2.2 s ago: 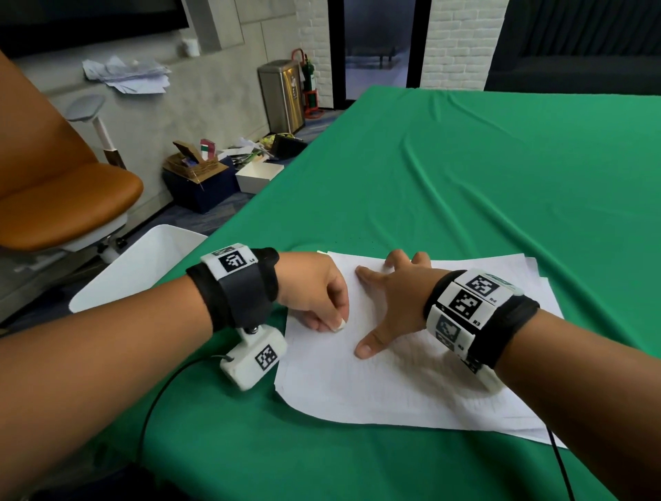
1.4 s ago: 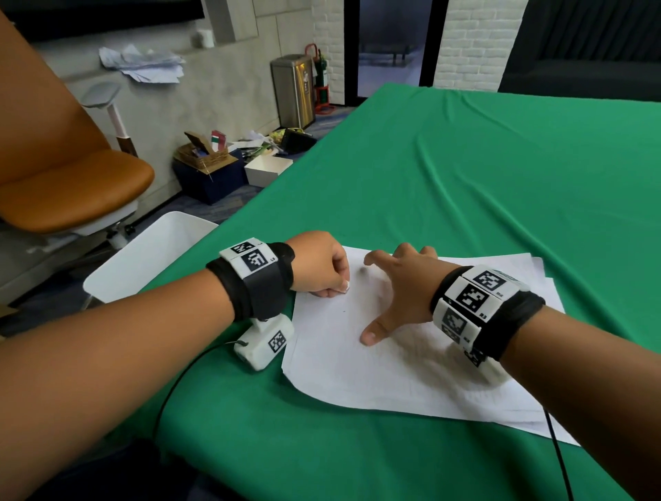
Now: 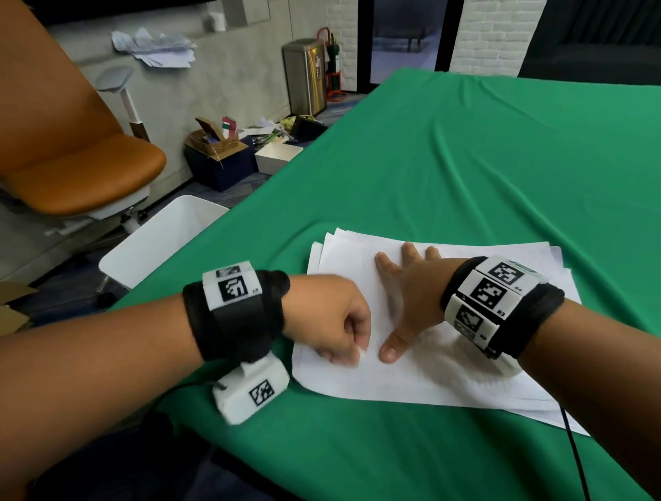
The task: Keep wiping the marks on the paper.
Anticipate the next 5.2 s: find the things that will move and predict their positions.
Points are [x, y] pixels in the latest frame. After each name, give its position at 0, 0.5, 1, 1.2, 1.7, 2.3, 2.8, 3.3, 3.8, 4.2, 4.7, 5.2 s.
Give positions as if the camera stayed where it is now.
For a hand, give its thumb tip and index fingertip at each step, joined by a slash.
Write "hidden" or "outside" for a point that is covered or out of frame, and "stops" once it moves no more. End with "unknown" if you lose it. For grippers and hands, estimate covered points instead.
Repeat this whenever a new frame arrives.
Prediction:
small white eraser: [360, 353] [353, 339] [363, 290] [362, 276] hidden hidden [360, 260] [361, 261] [363, 256] [365, 262] [360, 275] [365, 268]
left hand: [358, 357]/[360, 350] [352, 344]/[354, 339] [364, 295]/[361, 296] [367, 281]/[365, 282] [368, 265]/[368, 266] [387, 237]/[392, 243] [357, 262]/[354, 258] [360, 261]/[356, 260] [360, 256]/[359, 256] [360, 261]/[361, 261] [359, 274]/[358, 271] [363, 266]/[360, 264]
right hand: [383, 364]/[381, 251] [384, 364]/[380, 251] [386, 366]/[382, 253] [386, 362]/[390, 248] [387, 350]/[404, 244] [391, 341]/[407, 218] [377, 344]/[376, 247] stops

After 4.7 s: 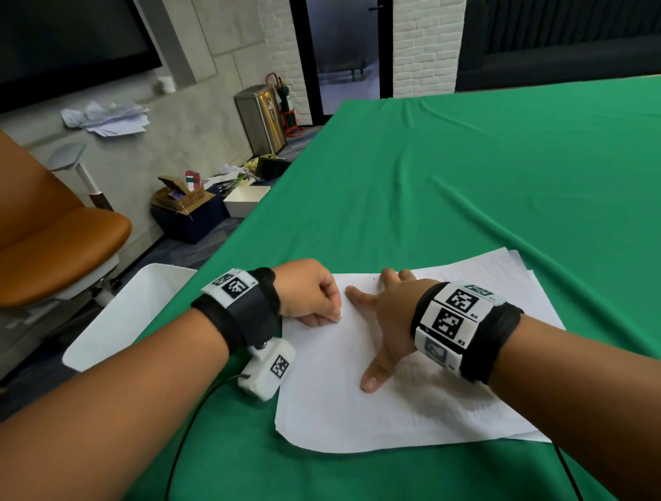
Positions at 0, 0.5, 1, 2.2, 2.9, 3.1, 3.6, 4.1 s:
small white eraser: [338, 317] [341, 308] [343, 322] [341, 344] [345, 361] [346, 419] [348, 380] [355, 424]
left hand: [336, 316]/[334, 313] [339, 307]/[335, 305] [340, 322]/[337, 320] [340, 339]/[336, 338] [345, 358]/[345, 356] [347, 411]/[349, 404] [349, 374]/[348, 369] [358, 413]/[359, 406]
right hand: [365, 391]/[348, 284] [366, 392]/[349, 285] [366, 391]/[349, 285] [358, 386]/[358, 292] [378, 421]/[353, 299] stops

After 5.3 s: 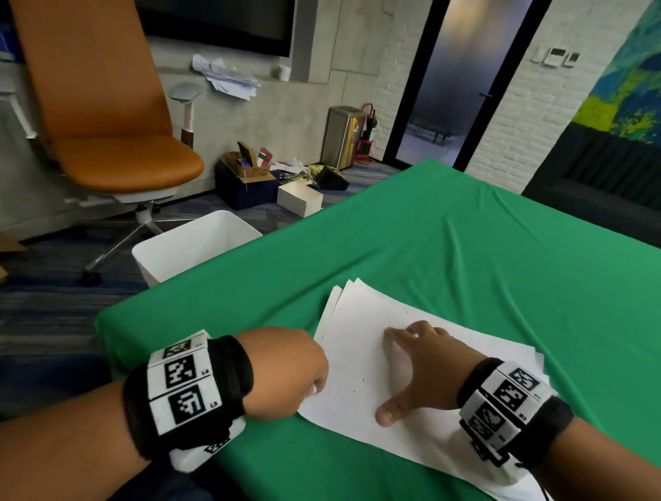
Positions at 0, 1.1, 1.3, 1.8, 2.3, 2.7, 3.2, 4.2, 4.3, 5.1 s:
small white eraser: [314, 389] [316, 392] [314, 392] [322, 358] [321, 341] [339, 392] [359, 430] [349, 445] [351, 421] [355, 321]
stack of white paper sheets: [426, 387] [426, 387] [426, 387] [425, 390] [430, 421] stops
left hand: [306, 381]/[307, 387] [305, 381]/[304, 391] [304, 380]/[297, 394] [321, 350]/[326, 360] [325, 340]/[336, 336] [344, 396]/[346, 388] [359, 431]/[367, 433] [357, 441]/[360, 438] [356, 422]/[359, 420] [353, 324]/[353, 316]
right hand: [372, 413]/[386, 330] [393, 289]/[387, 288] [412, 290]/[407, 287] [424, 329]/[407, 314] [382, 404]/[386, 332] [399, 456]/[391, 343] [393, 474]/[391, 340] [392, 480]/[388, 344] [391, 478]/[387, 343] [398, 448]/[394, 347]

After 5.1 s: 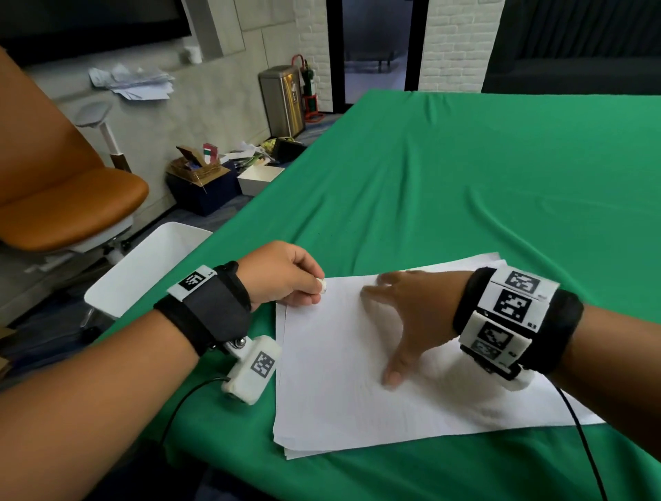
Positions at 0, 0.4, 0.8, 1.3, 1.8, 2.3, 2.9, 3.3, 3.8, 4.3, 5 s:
small white eraser: [321, 285] [331, 291] [336, 296] [337, 292] [338, 286] [340, 313] [337, 288] [310, 256] [313, 215] [333, 289] [311, 245]
left hand: [319, 289]/[318, 281] [327, 290]/[329, 288] [330, 297]/[332, 293] [332, 292]/[334, 289] [333, 286]/[336, 284] [336, 312]/[341, 310] [335, 286]/[339, 284] [311, 256]/[314, 251] [317, 222]/[322, 218] [336, 294]/[338, 292] [312, 248]/[314, 245]
right hand: [388, 391]/[368, 295] [388, 402]/[355, 287] [390, 399]/[352, 287] [391, 398]/[351, 286] [389, 401]/[351, 286] [391, 402]/[351, 290] [389, 402]/[353, 286] [387, 405]/[365, 288] [389, 403]/[379, 287] [387, 410]/[375, 291] [389, 405]/[365, 284]

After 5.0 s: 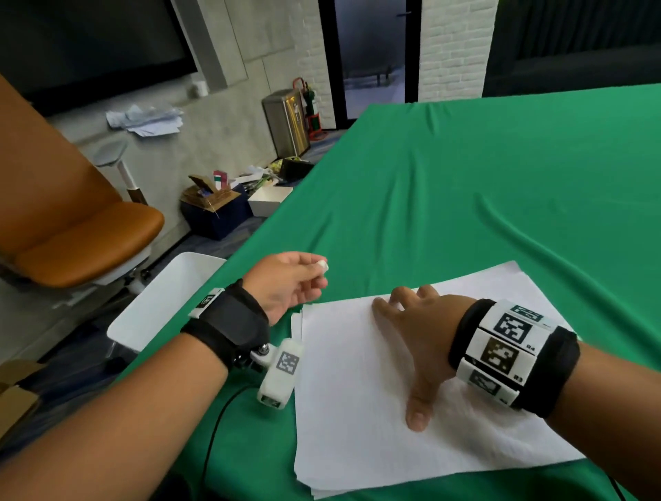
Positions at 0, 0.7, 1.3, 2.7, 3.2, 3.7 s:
small white eraser: [322, 267] [350, 311] [358, 335] [361, 352] [370, 399] [370, 440]
left hand: [323, 270]/[325, 266] [347, 311]/[347, 309] [354, 333]/[356, 332] [361, 352]/[361, 349] [366, 397]/[369, 395] [369, 434]/[373, 430]

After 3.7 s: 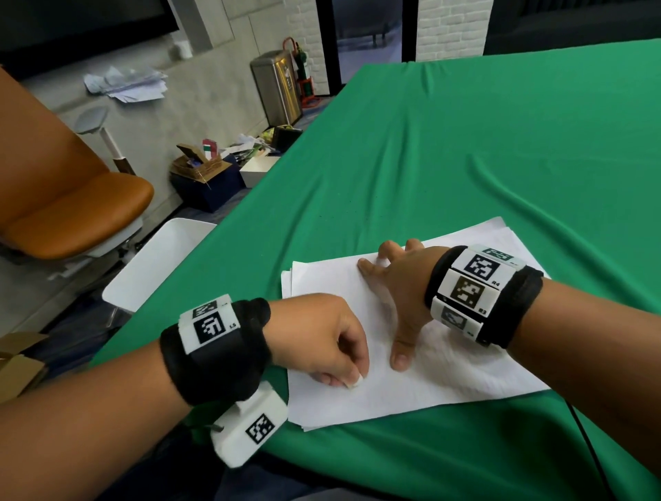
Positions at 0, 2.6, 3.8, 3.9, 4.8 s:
small white eraser: [355, 381] [300, 378] [336, 277] [333, 266] [337, 266]
left hand: [355, 376]/[358, 373] [291, 366]/[307, 371] [331, 277]/[332, 275] [330, 267]/[332, 267] [334, 265]/[335, 268]
right hand: [399, 369]/[361, 261] [389, 357]/[378, 272] [392, 362]/[345, 263] stops

